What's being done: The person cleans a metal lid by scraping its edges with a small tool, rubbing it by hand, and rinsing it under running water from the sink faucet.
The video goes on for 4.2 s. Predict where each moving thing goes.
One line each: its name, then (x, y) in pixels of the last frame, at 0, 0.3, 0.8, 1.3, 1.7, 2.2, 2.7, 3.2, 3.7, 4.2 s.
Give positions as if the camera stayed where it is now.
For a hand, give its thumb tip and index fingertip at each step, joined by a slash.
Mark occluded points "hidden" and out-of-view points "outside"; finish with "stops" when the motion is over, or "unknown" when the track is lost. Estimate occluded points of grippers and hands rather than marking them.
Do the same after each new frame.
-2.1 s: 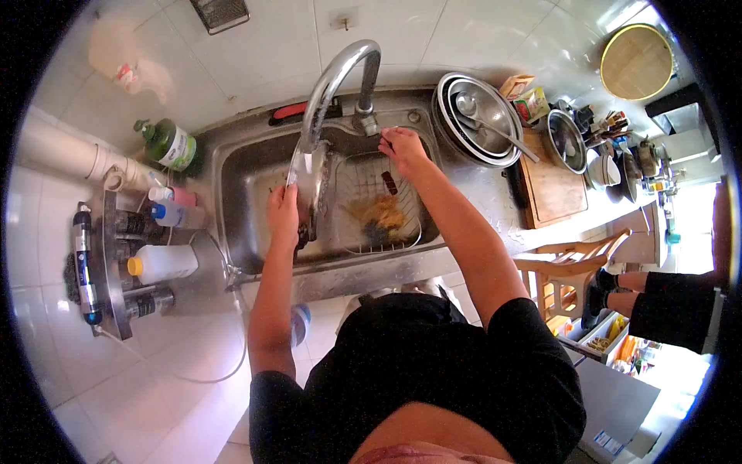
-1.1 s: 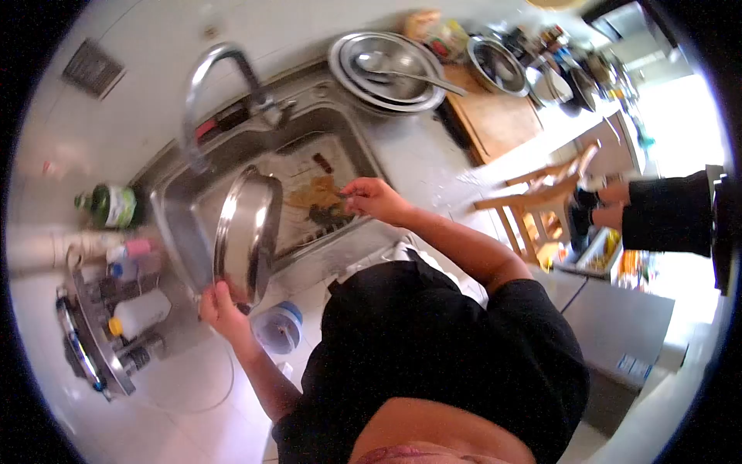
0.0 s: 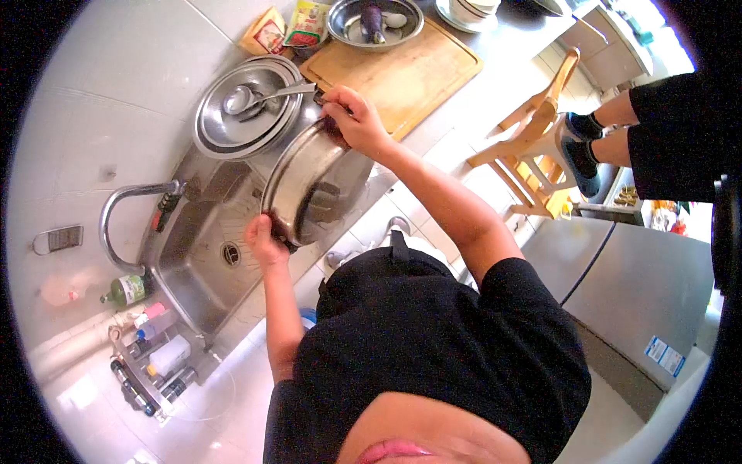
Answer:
round stainless steel lid: (317, 183) (308, 179) (312, 174) (307, 182) (319, 178) (322, 180) (320, 185) (329, 197) (316, 171) (303, 170)
small dark scraping tool: (321, 101) (311, 102) (313, 141) (323, 145) (328, 130) (328, 137) (321, 148) (331, 166) (366, 135) hidden
left hand: (261, 214)/(266, 216) (260, 206)/(258, 195) (315, 192)/(275, 160) (318, 203)/(277, 168) (318, 210)/(280, 175) (320, 212)/(282, 179) (324, 213)/(285, 181) (344, 216)/(310, 186) (328, 207)/(284, 188) (324, 200)/(279, 184)
right hand: (328, 106)/(325, 104) (321, 105)/(319, 101) (329, 142)/(321, 139) (311, 150)/(312, 146) (334, 131)/(336, 131) (336, 134)/(340, 135) (330, 145)/(332, 144) (334, 168)/(335, 165) (354, 154)/(343, 128) (310, 178)/(301, 171)

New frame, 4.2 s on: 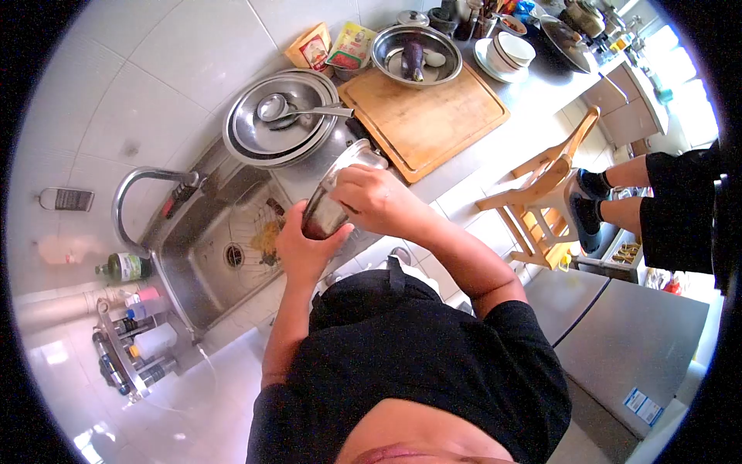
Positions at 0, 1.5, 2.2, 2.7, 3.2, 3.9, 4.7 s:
round stainless steel lid: (334, 195) (318, 178) (309, 172) (309, 168) (312, 189) (329, 191) (325, 189)
left hand: (350, 226)/(308, 203) (310, 215)/(285, 200) (282, 202)/(269, 187) (274, 189)/(266, 179) (297, 188)/(272, 179) (308, 199)/(281, 184) (329, 224)/(297, 212)
right hand: (343, 205)/(337, 197) (313, 219)/(301, 210) (284, 214)/(285, 211) (272, 204)/(276, 200) (350, 150)/(344, 152) (434, 167)/(423, 148) (309, 196)/(311, 192)

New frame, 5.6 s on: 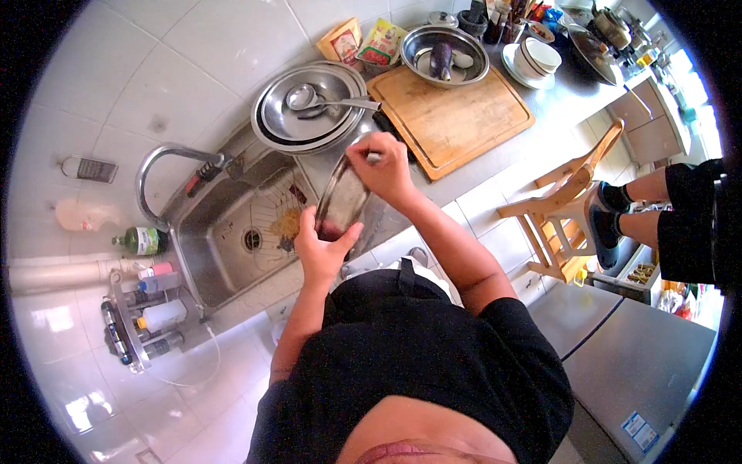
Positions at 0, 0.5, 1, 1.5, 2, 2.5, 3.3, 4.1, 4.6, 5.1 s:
round stainless steel lid: (347, 197) (353, 203) (357, 203) (359, 202) (353, 198) (352, 203) (352, 211) (344, 213) (345, 209) (337, 201)
small dark scraping tool: (371, 157) (367, 175) (373, 171) (369, 188) (392, 153) (395, 143) (392, 153) (390, 156) (388, 149) (383, 154)
left hand: (359, 224)/(324, 209) (371, 226)/(335, 209) (371, 221)/(341, 205) (373, 225)/(343, 210) (357, 237)/(328, 224) (354, 244)/(324, 231) (355, 249)/(326, 235) (345, 254)/(315, 239) (347, 252)/(315, 234) (339, 240)/(308, 228)
right hand: (350, 151)/(354, 149) (350, 178)/(350, 174) (357, 172)/(357, 169) (352, 191)/(354, 188) (374, 153)/(376, 152) (371, 148)/(373, 148) (366, 164)/(370, 163) (366, 161)/(368, 159) (365, 151)/(367, 150) (360, 157)/(364, 154)

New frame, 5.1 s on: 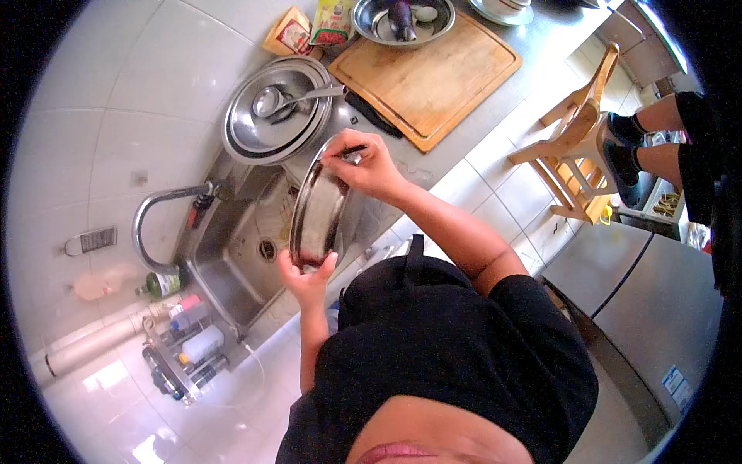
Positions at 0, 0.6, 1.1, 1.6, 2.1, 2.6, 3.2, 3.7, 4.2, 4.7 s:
small dark scraping tool: (351, 151) (341, 142) (331, 159) (345, 158) (336, 204) (340, 193) (348, 166) (350, 165) (351, 173) (337, 179)
left hand: (334, 250)/(299, 245) (330, 248)/(297, 245) (332, 248)/(295, 237) (338, 244)/(301, 232) (339, 236)/(304, 228) (339, 235)/(302, 221) (341, 232)/(305, 222) (340, 230)/(303, 220) (343, 227)/(303, 216) (333, 228)/(294, 219)
right hand: (327, 161)/(330, 157) (313, 156)/(316, 152) (309, 168)/(310, 166) (328, 155)/(331, 154) (312, 199)/(312, 200) (317, 190)/(316, 189) (330, 174)/(330, 173) (329, 169)/(330, 166) (331, 175)/(331, 175) (320, 171)/(322, 174)

